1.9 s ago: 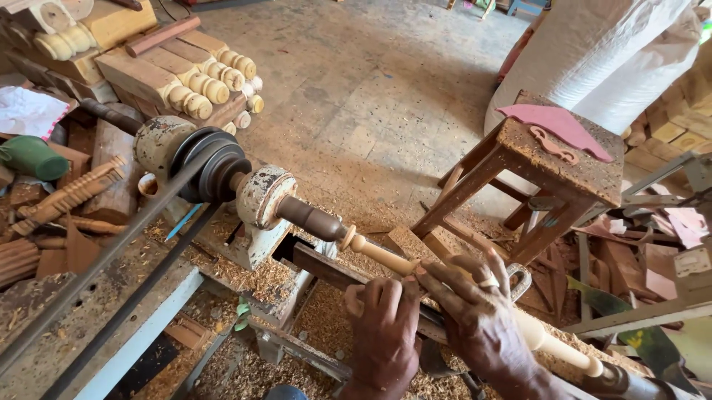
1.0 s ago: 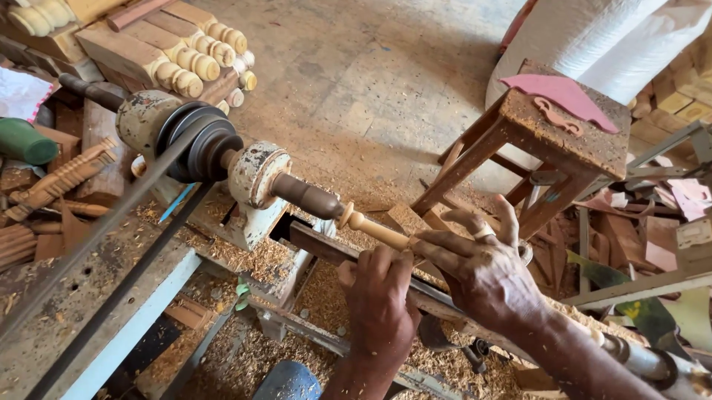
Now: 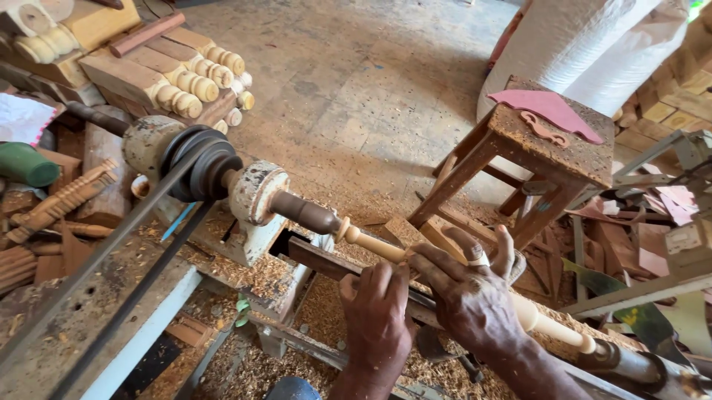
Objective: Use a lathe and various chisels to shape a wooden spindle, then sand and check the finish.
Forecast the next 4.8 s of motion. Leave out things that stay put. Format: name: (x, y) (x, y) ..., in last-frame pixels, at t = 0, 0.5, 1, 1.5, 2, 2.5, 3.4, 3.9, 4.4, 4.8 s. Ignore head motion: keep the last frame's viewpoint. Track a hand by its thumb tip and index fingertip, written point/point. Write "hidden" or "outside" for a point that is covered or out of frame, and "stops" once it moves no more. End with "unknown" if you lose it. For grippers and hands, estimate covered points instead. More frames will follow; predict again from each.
folded piece of brown sandpaper: hidden (340, 223) (342, 214) (344, 218) (343, 220) (366, 216) (355, 208) (339, 212) (330, 214) (386, 208)
left hand: (400, 297)/(402, 265) (364, 252)/(365, 240) (343, 225)/(337, 217) (338, 247)/(344, 224) (339, 252)/(349, 228) (340, 236)/(345, 214) (357, 230)/(339, 224) (348, 229)/(333, 217) (349, 227)/(337, 229) (390, 218)/(382, 200)
right hand: (433, 282)/(412, 259) (369, 236)/(368, 227) (355, 215)/(345, 210) (355, 229)/(349, 219) (359, 233)/(351, 221) (373, 237)/(364, 226) unknown

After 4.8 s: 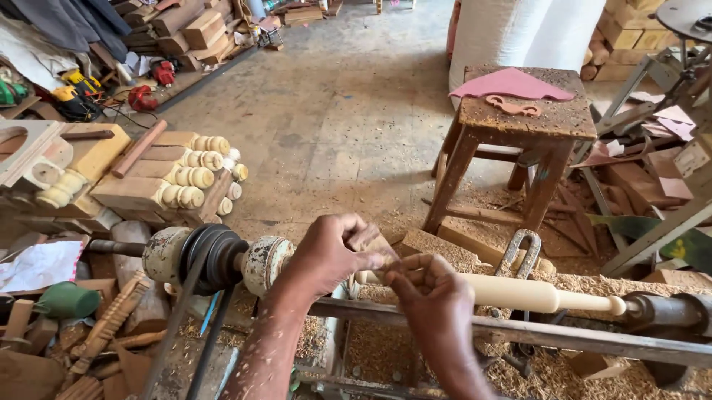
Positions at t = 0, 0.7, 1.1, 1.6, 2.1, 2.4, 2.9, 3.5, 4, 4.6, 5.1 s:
folded piece of brown sandpaper: (375, 246) (368, 254) (368, 261) (374, 255) (365, 255) (371, 249) (375, 256) (363, 259) (384, 260) (397, 244) (380, 256)
left hand: (381, 255)/(368, 239) (361, 256)/(355, 250) (362, 259)/(354, 252) (374, 247)/(366, 243) (364, 256)/(358, 241) (362, 240)/(372, 234) (365, 240)/(367, 236) (355, 252)/(362, 243) (375, 251)/(382, 246) (385, 255)/(389, 244) (376, 254)/(376, 257)
right hand: (392, 270)/(397, 266) (366, 276)/(387, 284) (363, 279)/(385, 287) (372, 276)/(384, 276) (354, 279)/(370, 281) (368, 273)/(375, 274) (368, 274)/(389, 265) (364, 280)/(380, 277) (374, 283)/(390, 280) (380, 278)/(391, 278) (374, 276)/(365, 267)

